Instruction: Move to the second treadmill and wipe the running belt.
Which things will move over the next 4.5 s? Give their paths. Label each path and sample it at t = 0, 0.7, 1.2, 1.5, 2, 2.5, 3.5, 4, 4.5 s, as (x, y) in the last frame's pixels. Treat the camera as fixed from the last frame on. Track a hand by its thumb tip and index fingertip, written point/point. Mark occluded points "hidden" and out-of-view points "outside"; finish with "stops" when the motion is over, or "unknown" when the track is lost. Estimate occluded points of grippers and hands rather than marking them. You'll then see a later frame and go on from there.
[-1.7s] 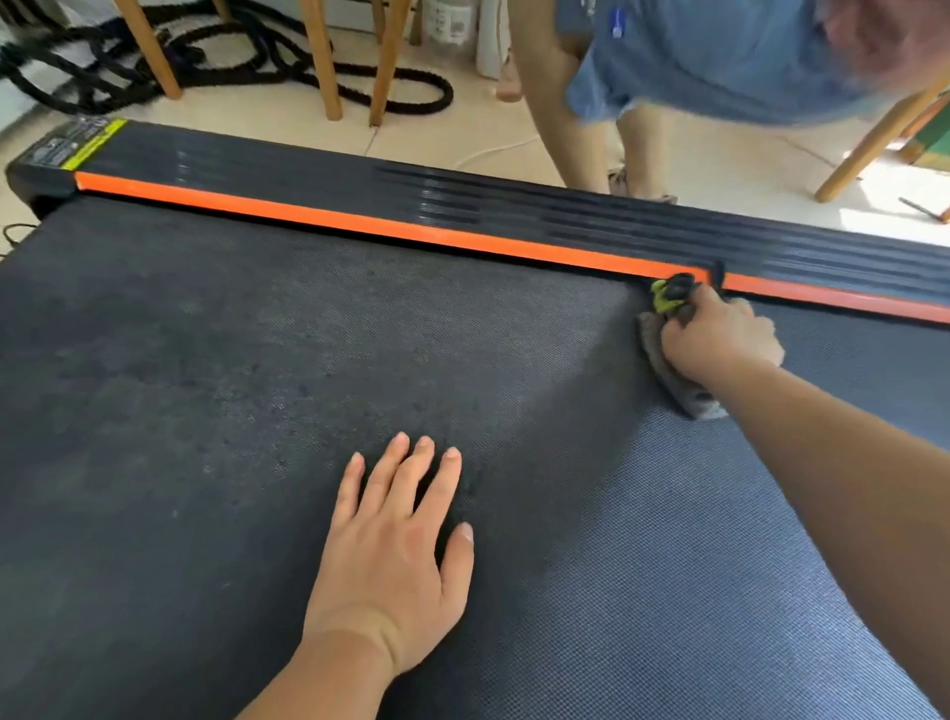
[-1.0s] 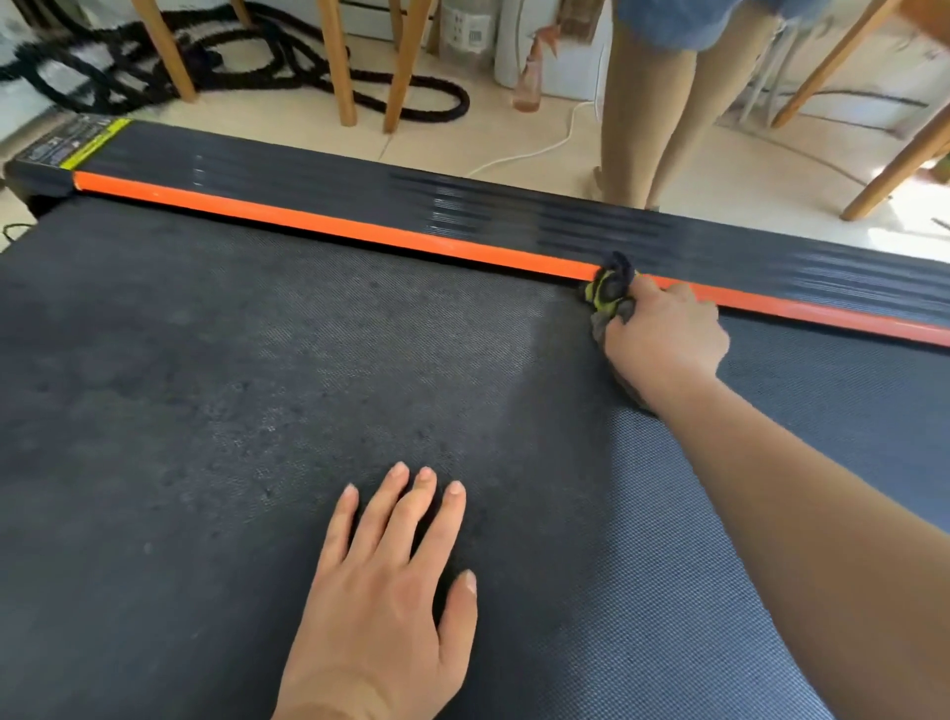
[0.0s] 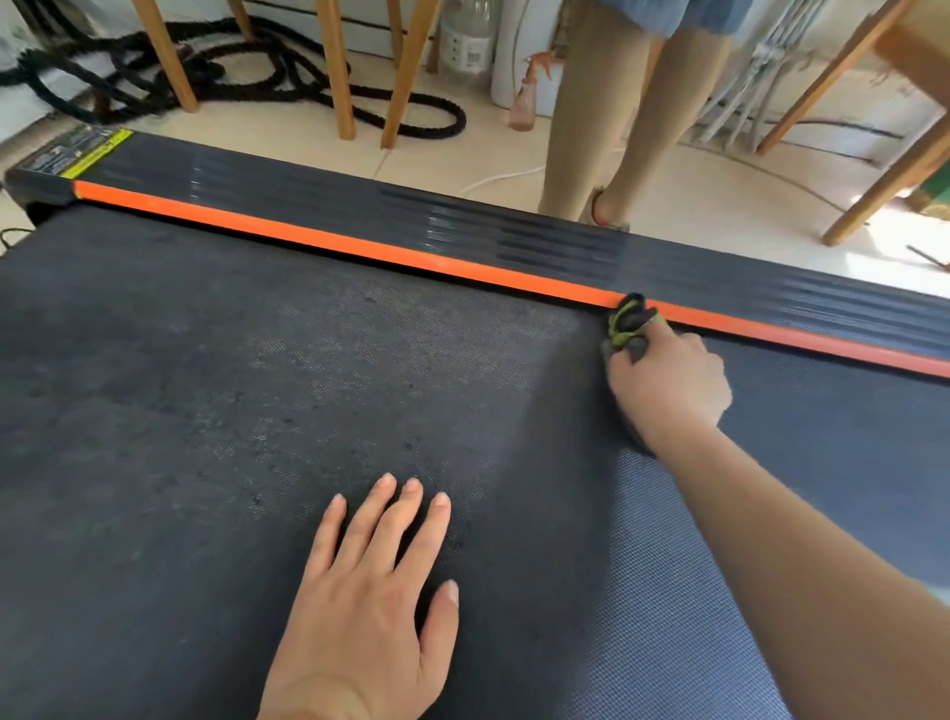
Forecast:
gray and lime-green cleaning cloth: (628, 353) (459, 471) (488, 454) (486, 405) (514, 415) (471, 567) (438, 408) (452, 408) (475, 404)
left hand: (443, 592)/(435, 507) (446, 589)/(430, 509) (448, 586)/(428, 504) (449, 592)/(429, 509) (446, 583)/(429, 497) (342, 600)/(315, 499) (345, 603)/(319, 520) (347, 601)/(322, 512) (344, 602)/(320, 511)
right hand: (620, 348)/(645, 347) (461, 504)/(477, 482) (493, 454)/(505, 436) (476, 429)/(497, 417) (499, 431)/(523, 429) (472, 608)/(499, 609) (434, 404)/(456, 401) (443, 398)/(466, 393) (466, 395)/(487, 391)

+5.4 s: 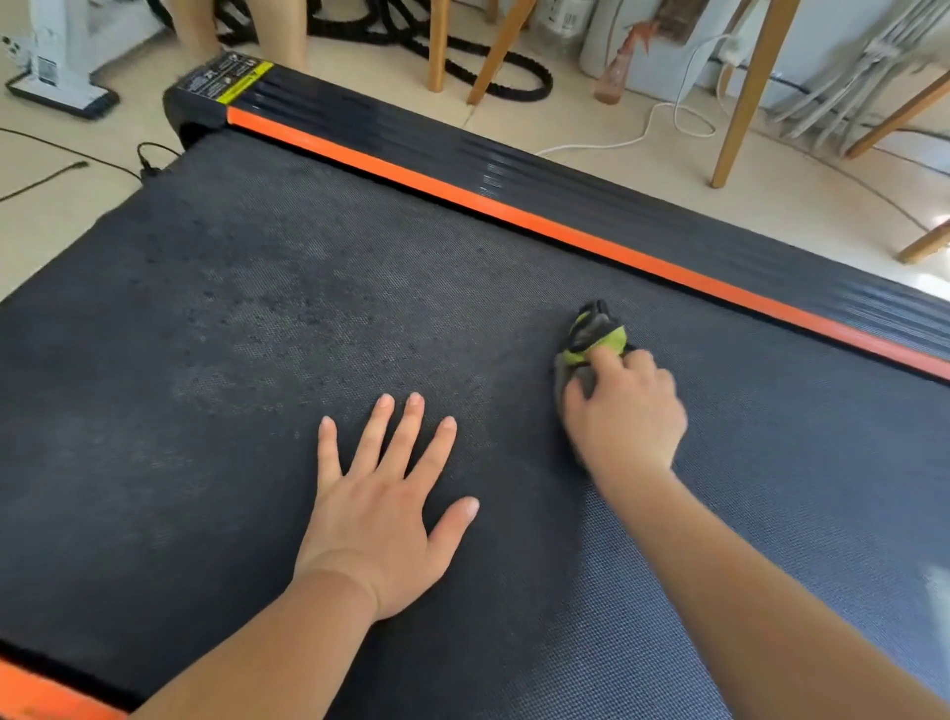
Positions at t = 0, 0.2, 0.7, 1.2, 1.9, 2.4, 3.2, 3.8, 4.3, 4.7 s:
gray and lime-green cleaning cloth: (585, 373) (494, 464) (491, 475) (504, 486) (490, 714) (446, 622) (423, 587) (463, 508) (625, 373) (451, 338)
left hand: (470, 494)/(446, 415) (467, 501)/(440, 435) (470, 497)/(447, 421) (476, 499)/(448, 415) outside/(391, 488) outside/(392, 487) outside/(391, 488) (412, 665)/(398, 477) (447, 516)/(427, 354) (448, 510)/(427, 351)
right hand: (576, 374)/(596, 372) (502, 502)/(517, 490) (498, 510)/(521, 499) (505, 511)/(522, 497) outside (441, 672)/(467, 660) (423, 646)/(446, 619) (436, 535)/(467, 481) (627, 356)/(639, 354) (441, 339)/(451, 326)

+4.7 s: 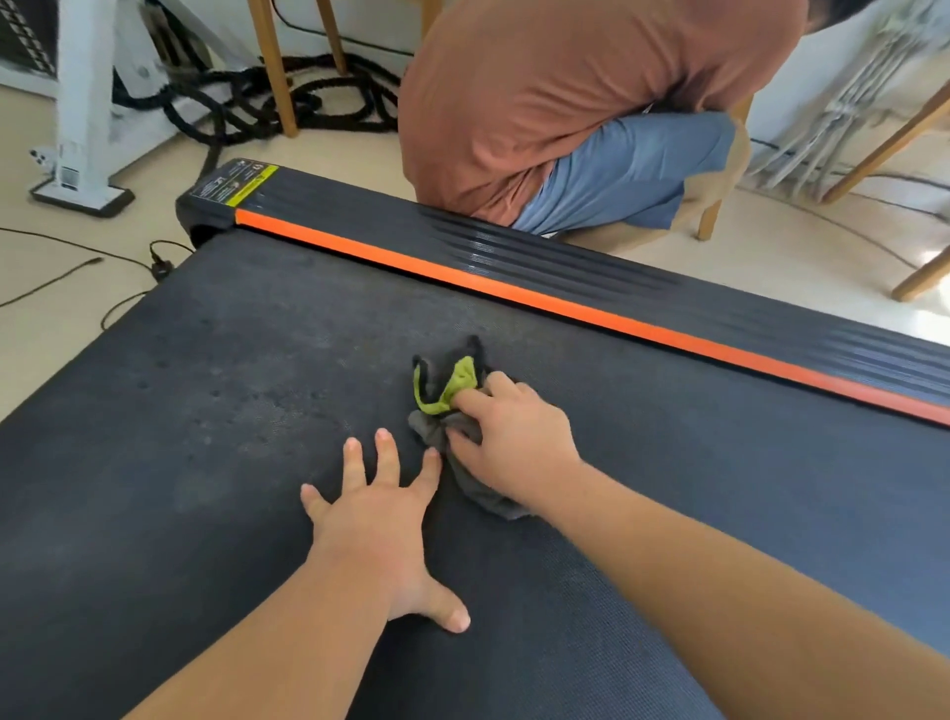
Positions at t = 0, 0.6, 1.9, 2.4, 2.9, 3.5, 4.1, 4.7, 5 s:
gray and lime-green cleaning cloth: (457, 425) (564, 373) (594, 386) (583, 402) (531, 400) (483, 448) (472, 493) (515, 454) (447, 485)
right hand: (448, 428)/(457, 411) (557, 365)/(556, 350) (579, 368)/(578, 361) (571, 380)/(586, 375) (523, 391)/(536, 396) (471, 451)/(494, 445) (469, 514)/(490, 497) (511, 447)/(528, 434) (441, 505)/(465, 493)

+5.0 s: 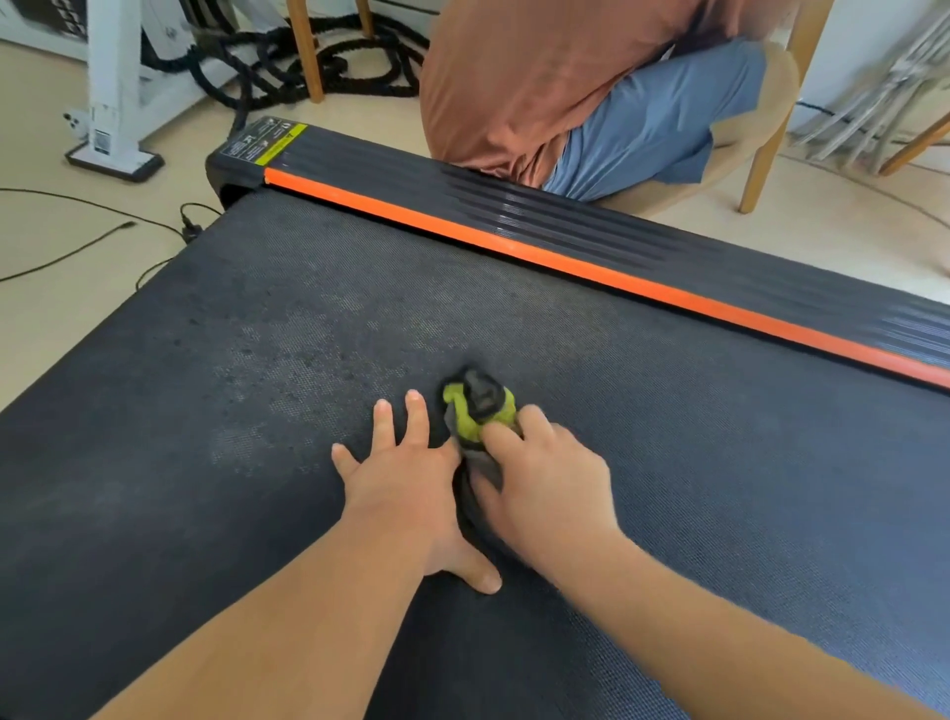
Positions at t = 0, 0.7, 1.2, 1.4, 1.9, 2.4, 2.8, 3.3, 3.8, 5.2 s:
gray and lime-green cleaning cloth: (479, 450) (525, 490) (520, 467) (527, 400) (481, 418) (453, 461) (419, 519) (412, 547) (428, 579) (541, 620)
left hand: (496, 583)/(466, 420) (482, 577)/(437, 414) (409, 647)/(360, 448) (408, 648)/(360, 450) (409, 647)/(360, 452) (406, 648)/(356, 451) (411, 642)/(358, 449) (411, 649)/(358, 450) (408, 647)/(362, 451) outside/(285, 571)
right hand: (474, 469)/(498, 458) (515, 482)/(534, 477) (512, 448)/(536, 456) (529, 377)/(544, 382) (470, 413)/(491, 400) (448, 461)/(464, 441) (414, 530)/(438, 513) (400, 567)/(429, 545) (420, 608)/(450, 583) (524, 613)/(555, 612)

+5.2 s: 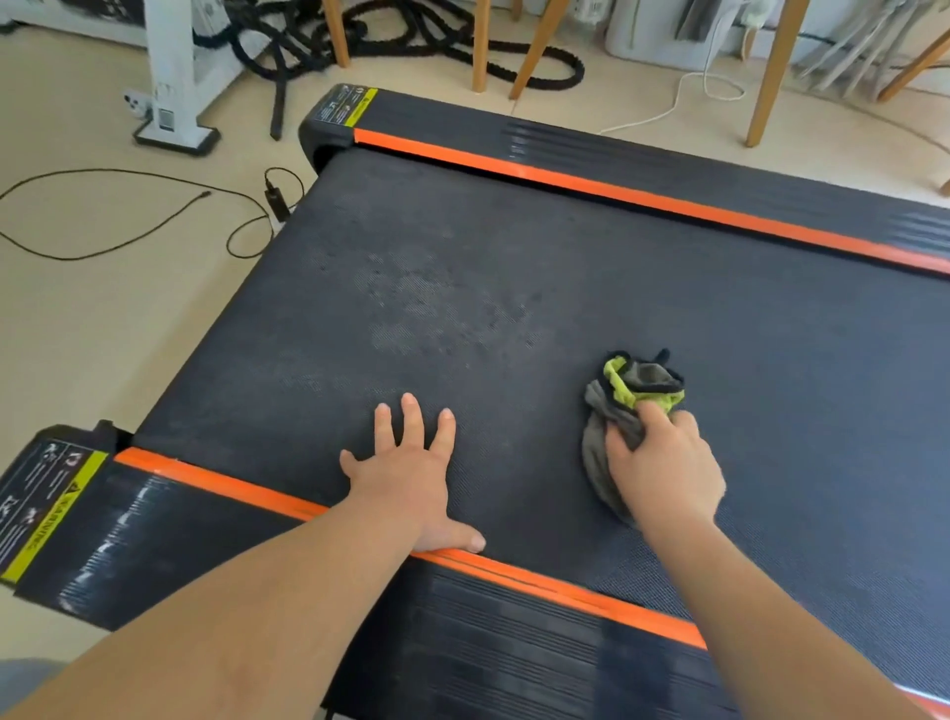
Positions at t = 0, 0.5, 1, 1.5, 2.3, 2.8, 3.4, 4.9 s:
gray and lime-green cleaning cloth: (626, 425) (645, 416) (562, 428) (503, 464) (450, 362) (437, 339) (450, 337) (451, 344)
left hand: (483, 544)/(447, 409) (480, 540)/(447, 408) (480, 540)/(448, 405) (457, 464)/(439, 414) (477, 424)/(400, 320) stops
right hand: (616, 419)/(634, 422) (641, 406)/(657, 412) (566, 429)/(582, 421) (513, 488)/(527, 469) (441, 378)/(453, 360) (434, 359)/(449, 346) (447, 338)/(462, 325) (449, 354)/(468, 342)

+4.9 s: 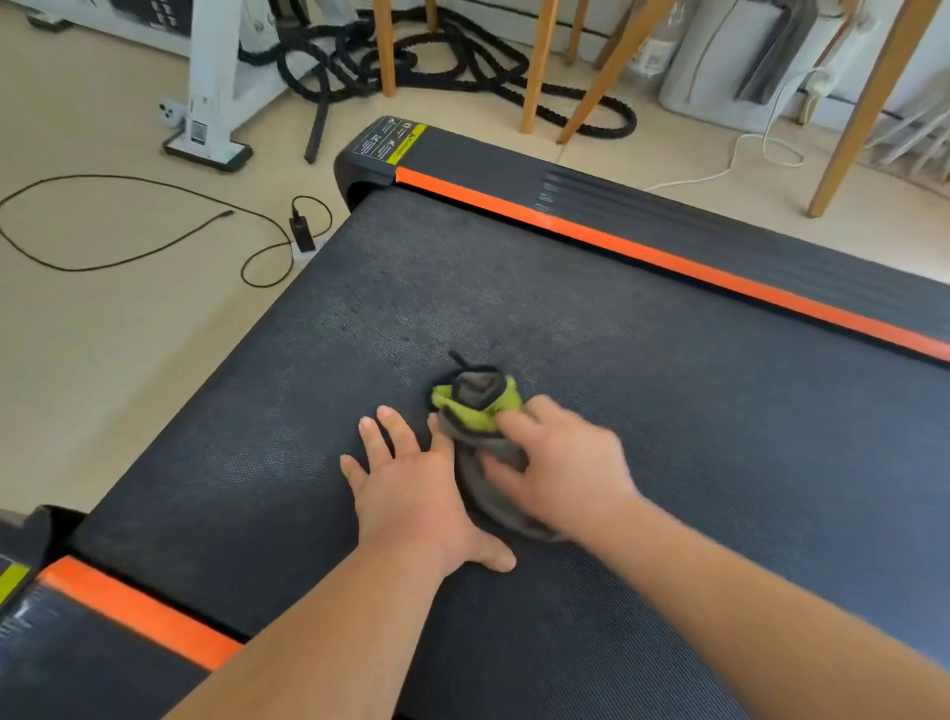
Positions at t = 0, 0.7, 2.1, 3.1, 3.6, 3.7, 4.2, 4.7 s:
gray and lime-green cleaning cloth: (490, 445) (603, 371) (572, 413) (687, 339) (651, 307) (614, 263) (658, 282) (703, 337)
left hand: (516, 559)/(434, 412) (513, 557)/(430, 405) (550, 416)/(583, 386) (659, 347)/(688, 341) (619, 317)/(637, 303) (594, 285)/(600, 271) (640, 302)/(645, 298) (665, 355)/(686, 349)
right hand: (487, 460)/(511, 444) (586, 365)/(609, 370) (672, 452)/(692, 348) (676, 448)/(690, 356) (676, 448)/(691, 346) (677, 447)/(691, 343) (675, 445)/(693, 341) (678, 449)/(695, 362)

